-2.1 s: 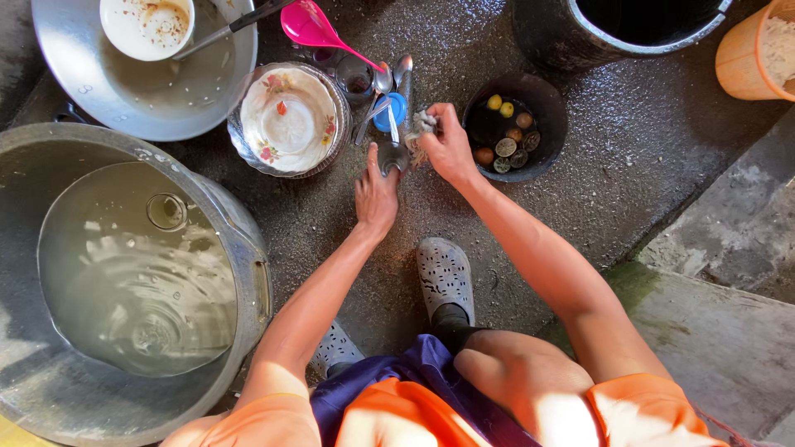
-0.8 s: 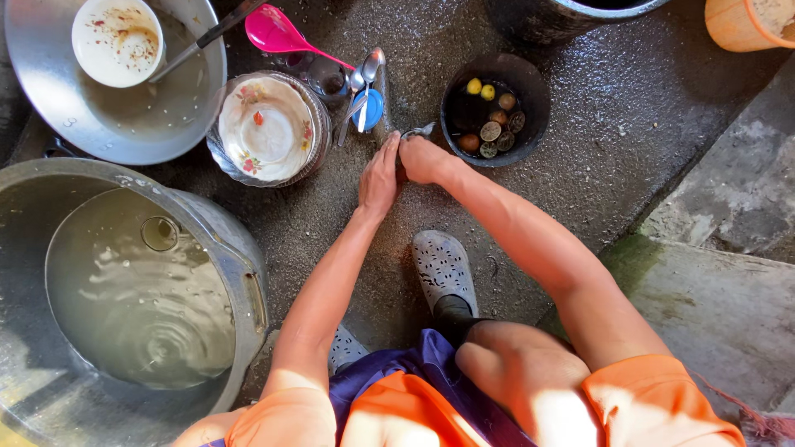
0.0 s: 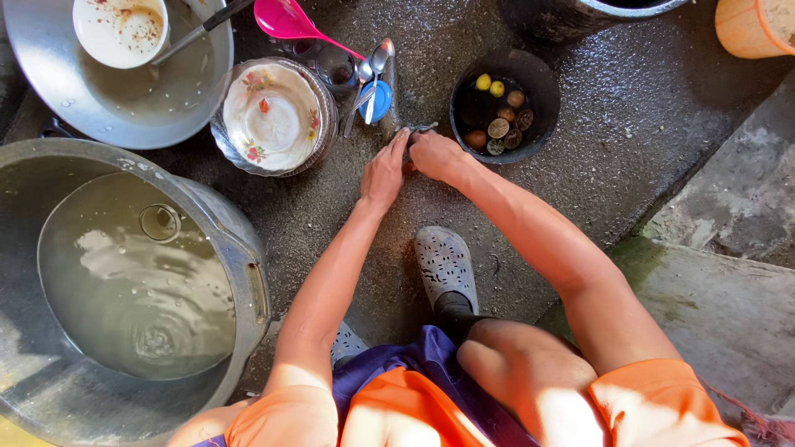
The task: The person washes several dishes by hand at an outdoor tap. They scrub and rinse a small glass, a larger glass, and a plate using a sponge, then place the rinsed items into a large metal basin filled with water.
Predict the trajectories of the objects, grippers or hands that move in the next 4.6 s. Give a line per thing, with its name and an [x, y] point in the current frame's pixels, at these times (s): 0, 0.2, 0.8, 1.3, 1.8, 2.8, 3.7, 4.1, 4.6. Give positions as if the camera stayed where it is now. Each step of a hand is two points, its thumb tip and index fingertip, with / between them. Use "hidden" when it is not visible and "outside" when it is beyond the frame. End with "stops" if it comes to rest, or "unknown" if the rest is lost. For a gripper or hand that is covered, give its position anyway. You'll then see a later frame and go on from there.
clear glass mug with red label: [409, 151] [409, 152] [406, 146] [405, 143] [395, 138] [420, 150] [415, 143] [402, 126] [411, 134]
gray soapy scrubbing sponge: [421, 130] [418, 133] [416, 125] [424, 112] [399, 132] [414, 114] [422, 108] [422, 105] [422, 113]
left hand: [395, 156]/[404, 128] [395, 154]/[405, 131] [417, 163]/[394, 129] [387, 150]/[390, 143] [386, 140]/[396, 139] [401, 140]/[408, 144] [395, 142]/[404, 140] [382, 122]/[382, 120] [393, 127]/[394, 121]
right hand: [415, 162]/[420, 156] [417, 167]/[420, 160] [422, 143]/[422, 110] [428, 129]/[429, 97] [401, 142]/[394, 121] [412, 114]/[411, 121] [410, 112]/[411, 110] [414, 103]/[412, 101] [413, 114]/[410, 112]

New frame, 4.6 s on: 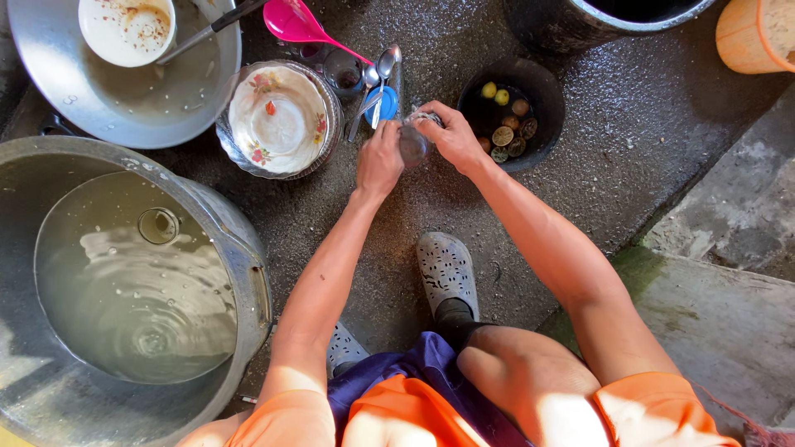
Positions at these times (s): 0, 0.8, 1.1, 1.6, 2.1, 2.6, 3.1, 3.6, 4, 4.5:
clear glass mug with red label: [414, 140] [392, 126] [394, 128] [399, 140] [391, 129] [376, 127] [396, 124] [387, 130] [376, 138] [385, 137]
gray soapy scrubbing sponge: [426, 120] [423, 102] [415, 104] [416, 104] [411, 129] [387, 134] [406, 121] [391, 135] [367, 141] [403, 128]
left hand: [396, 133]/[397, 127] [392, 134]/[398, 130] [384, 136]/[389, 132] [386, 141]/[394, 134] [386, 143]/[397, 139] [379, 134]/[383, 128] [379, 129]/[374, 107] [386, 127]/[373, 114] [348, 116]/[372, 109] [377, 135]/[366, 118]
right hand: [417, 122]/[414, 119] [416, 98]/[411, 94] [403, 123]/[404, 96] [407, 108]/[412, 94] [412, 135]/[400, 123] [409, 145]/[384, 126] [411, 135]/[402, 102] [402, 147]/[382, 127] [360, 180]/[367, 145] [401, 129]/[401, 119]

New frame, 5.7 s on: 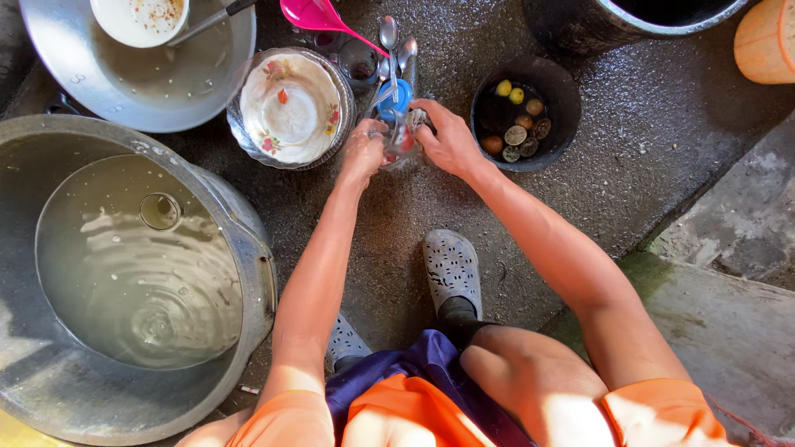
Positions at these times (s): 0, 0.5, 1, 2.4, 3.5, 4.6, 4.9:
clear glass mug with red label: [396, 140] [413, 145] [390, 132] [390, 122] [417, 149] [378, 104] [308, 106]
gray soapy scrubbing sponge: [417, 120] [424, 118] [417, 126] [431, 112] [417, 121] [442, 129] [442, 129]
left hand: [378, 139]/[385, 128] [397, 130]/[397, 125] [376, 144]/[378, 133] [385, 126]/[383, 117] [402, 132]/[393, 82] [342, 114]/[337, 109] [231, 137]/[230, 144]
right hand: [422, 128]/[415, 105] [429, 118]/[421, 123] [413, 136]/[405, 116] [425, 122]/[427, 104] [427, 129]/[412, 117] [357, 163]/[371, 90] [261, 193]/[272, 111]

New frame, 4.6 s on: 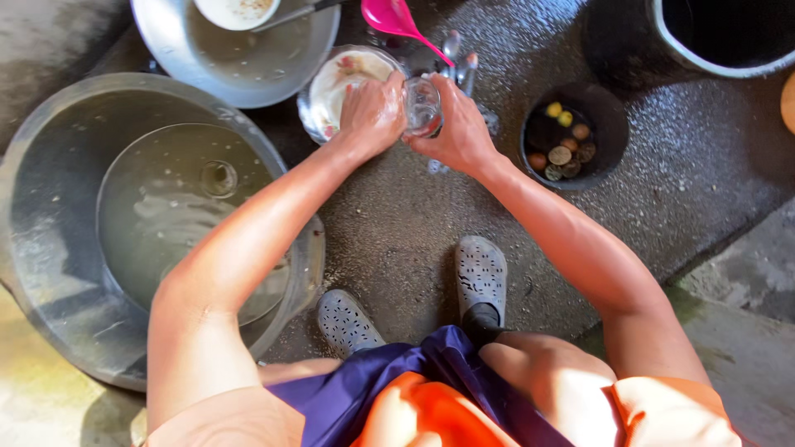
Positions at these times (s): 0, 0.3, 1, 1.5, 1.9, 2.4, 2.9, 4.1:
clear glass mug with red label: [420, 106] [357, 100] [225, 160] [253, 179] [233, 176] [239, 194] [245, 211] [245, 211]
small black pot with citrus halves: [574, 135] [574, 135] [574, 135] [574, 135] [574, 135] [574, 135] [574, 135] [518, 185]
left hand: [402, 95]/[396, 92] [314, 95]/[309, 104] [142, 179]/[158, 175] [196, 185]/[201, 185] [185, 187]/[181, 174] [336, 120]/[338, 109] [444, 164]/[447, 154] [465, 161]/[477, 143]
right hand: [408, 140]/[432, 74] [327, 151]/[352, 77] [178, 219]/[181, 182] [233, 197]/[236, 192] [217, 208]/[214, 200] [381, 131]/[384, 117] [488, 167]/[502, 155] [490, 192]/[505, 166]

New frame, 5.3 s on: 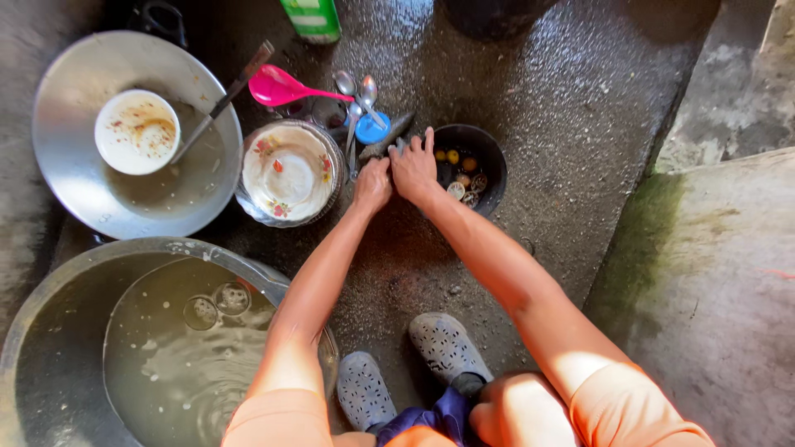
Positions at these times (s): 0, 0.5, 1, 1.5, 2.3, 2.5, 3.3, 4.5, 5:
gray soapy scrubbing sponge: [397, 147] [376, 182] [350, 186] [343, 181] [387, 182] [375, 188] [374, 174] [358, 185] [369, 176]
clear glass plate: [291, 173] [291, 173] [286, 172] [298, 179] [339, 171] [349, 183] [367, 204] [372, 207] [371, 213]
left hand: [386, 168]/[390, 164] [377, 196]/[374, 189] [309, 198]/[286, 190] [274, 210]/[226, 206] [302, 189]/[286, 179] [318, 195]/[304, 182] [334, 203]/[327, 195] [330, 198]/[336, 195] [332, 203]/[337, 199]
right hand: [396, 165]/[394, 148] [383, 197]/[385, 180] [338, 211]/[343, 198] [326, 198]/[334, 181] [371, 198]/[388, 170] [366, 207]/[369, 175] [367, 186]/[367, 158] [357, 212]/[347, 196] [363, 204]/[357, 180]

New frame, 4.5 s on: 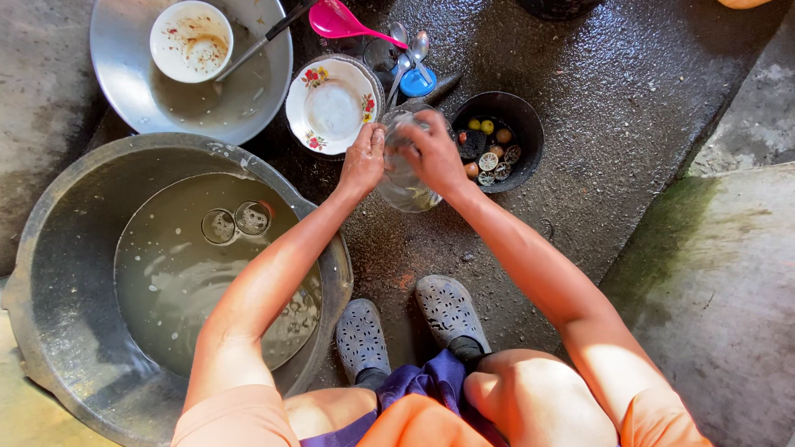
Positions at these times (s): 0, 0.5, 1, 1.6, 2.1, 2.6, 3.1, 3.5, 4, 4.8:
gray soapy scrubbing sponge: [407, 128] [419, 122] [394, 138] [403, 126] [381, 153] [394, 161] [408, 148] [409, 153] [419, 121] [420, 104]
clear glass plate: [411, 159] [408, 164] [412, 165] [411, 158] [404, 134] [410, 126] [408, 117] [403, 112] [399, 120] [405, 141]
left hand: [381, 132]/[385, 132] [383, 137]/[386, 136] [380, 132]/[383, 132] [376, 132]/[381, 130] [358, 122]/[361, 119] [363, 123]/[368, 118] [365, 125]/[369, 115] [363, 124]/[365, 114] [361, 122]/[363, 111] [370, 128]/[372, 121]
right hand: [407, 149]/[402, 129] [413, 143]/[414, 115] [403, 154]/[394, 130] [399, 140]/[399, 109] [379, 163]/[372, 138] [394, 172]/[384, 152] [411, 161]/[400, 142] [417, 162]/[400, 149] [426, 142]/[414, 119] [425, 131]/[414, 99]

